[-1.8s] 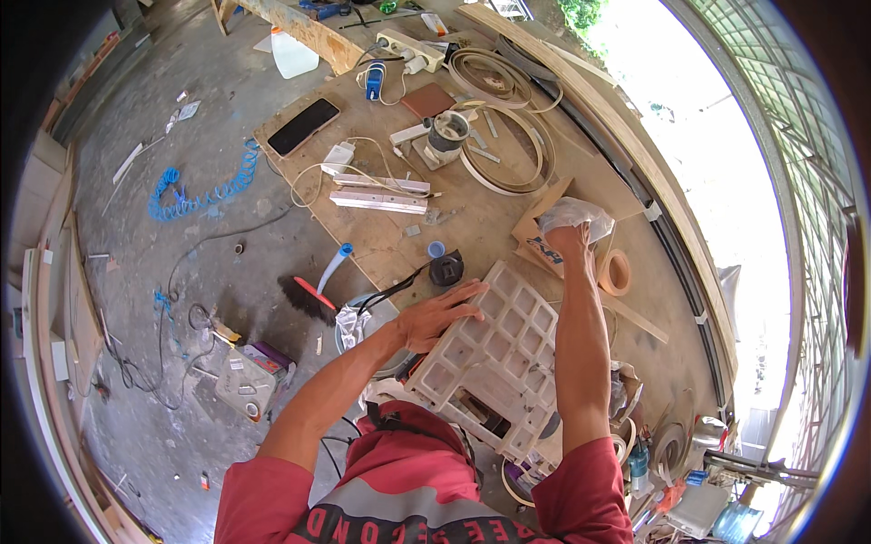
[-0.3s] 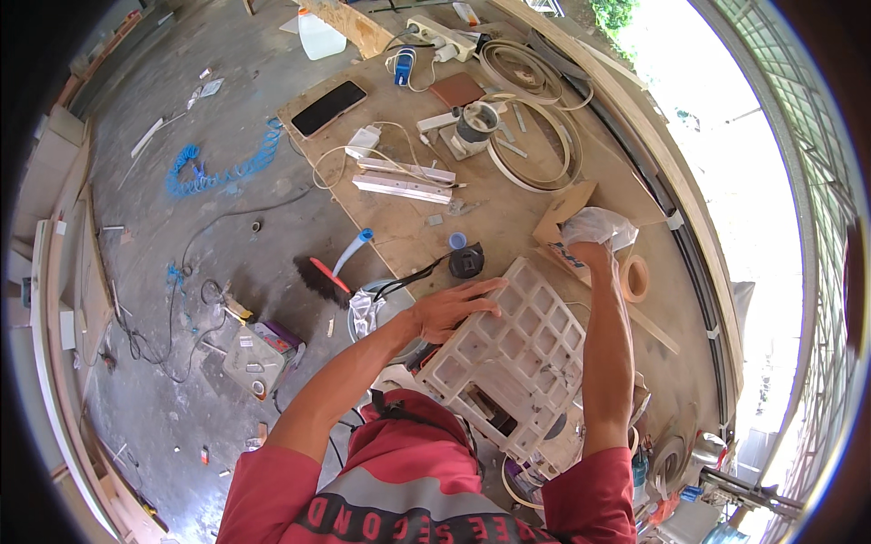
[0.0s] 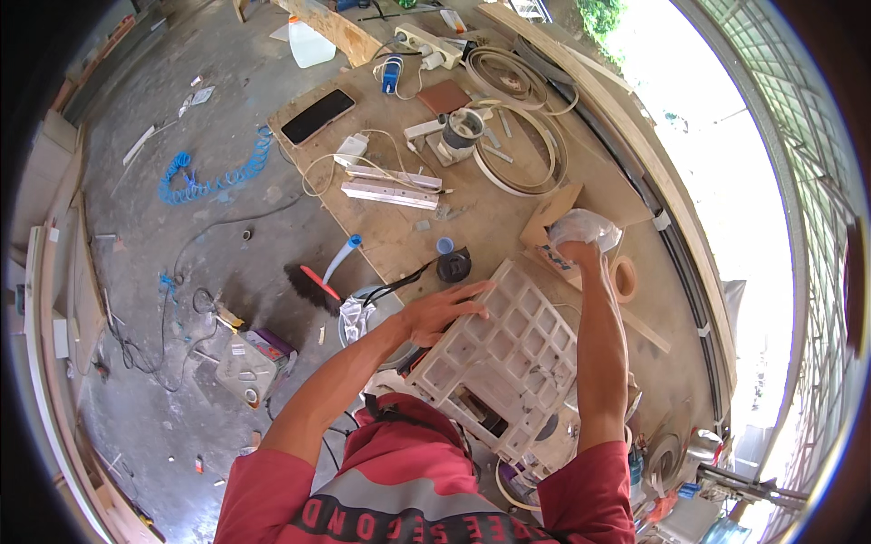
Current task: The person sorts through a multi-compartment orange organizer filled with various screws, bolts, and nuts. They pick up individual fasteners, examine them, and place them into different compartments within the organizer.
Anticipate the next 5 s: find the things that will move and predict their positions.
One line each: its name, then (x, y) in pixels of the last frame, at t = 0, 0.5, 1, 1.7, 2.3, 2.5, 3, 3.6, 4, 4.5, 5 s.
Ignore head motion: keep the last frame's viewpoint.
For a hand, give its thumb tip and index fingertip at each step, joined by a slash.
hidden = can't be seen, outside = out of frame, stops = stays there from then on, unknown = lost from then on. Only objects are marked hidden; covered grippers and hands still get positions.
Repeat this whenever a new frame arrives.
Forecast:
translucent white organizer lid: (502, 358) (499, 360) (501, 358) (498, 354) (493, 358) (491, 359) (493, 353) (538, 342) (599, 268) (603, 260) (603, 260)
handful of blue screws: hidden hidden hidden hidden hidden hidden (583, 251) (661, 324) (640, 446) (520, 368) (524, 375)
left hand: (464, 342)/(486, 315) (456, 347)/(480, 317) (457, 345)/(480, 316) (460, 338)/(479, 315) (456, 338)/(473, 316) (456, 338)/(474, 314) (462, 335)/(478, 305) (505, 284)/(509, 276) (554, 236)/(542, 226) (515, 243)/(511, 223) (437, 257)/(437, 248)
right hand: (556, 230)/(558, 225) (546, 239)/(554, 238) (557, 242)/(560, 240) (566, 241)/(570, 224) (575, 247)/(583, 241) (578, 240)/(576, 235) (581, 238)/(583, 234) (666, 331)/(663, 317) (638, 451)/(641, 427) (519, 375)/(523, 363) (518, 385)/(539, 374)

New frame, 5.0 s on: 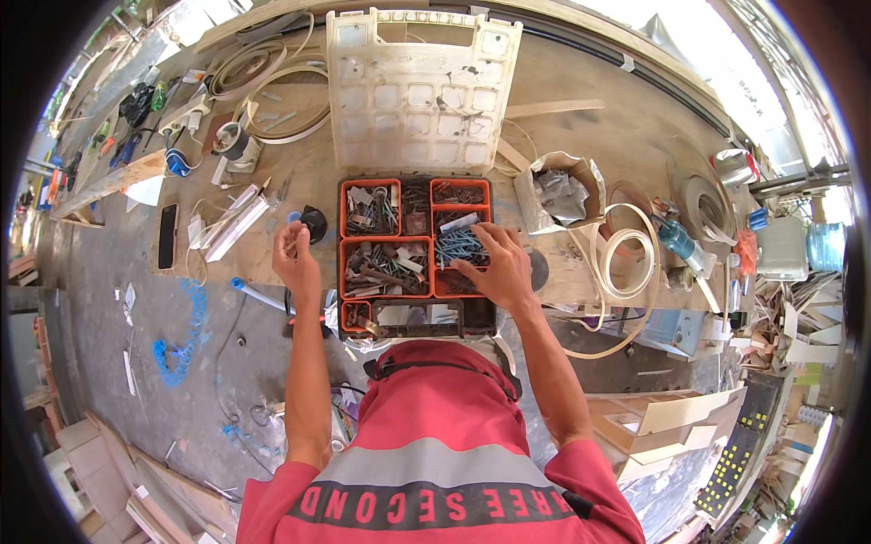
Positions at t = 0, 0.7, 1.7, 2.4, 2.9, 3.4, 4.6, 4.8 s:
small clear bag of gray metal pieces: (561, 194) (561, 194) (561, 194) (561, 194) (561, 194) (546, 172) (579, 190) (575, 194)
left hand: (303, 229)/(300, 222) (318, 238)/(318, 230) (435, 284)/(431, 286) (436, 280)/(436, 275) (435, 245)/(430, 231) (416, 275)/(409, 269) (417, 298)/(412, 292) (413, 302)/(408, 297)
right hand: (463, 258)/(473, 231) (451, 257)/(455, 241) (564, 354)/(564, 353) (617, 297)/(621, 289) (575, 206)/(575, 198) (546, 174)/(562, 187) (585, 198)/(592, 214) (580, 202)/(589, 212)

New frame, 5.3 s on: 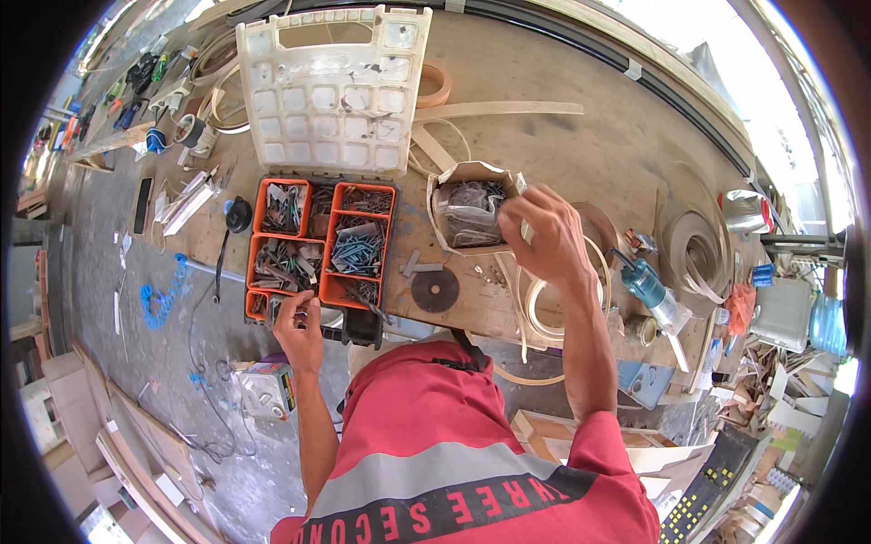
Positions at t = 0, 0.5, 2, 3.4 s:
small clear bag of gray metal pieces: (472, 212) (470, 236) hidden hidden
left hand: (314, 300)/(312, 293) (302, 310)/(300, 303) (313, 311)/(312, 307) (359, 273)/(347, 253)
right hand: (496, 226)/(503, 222) (463, 256)/(479, 238) (488, 209)/(484, 192) (488, 213)/(484, 197)

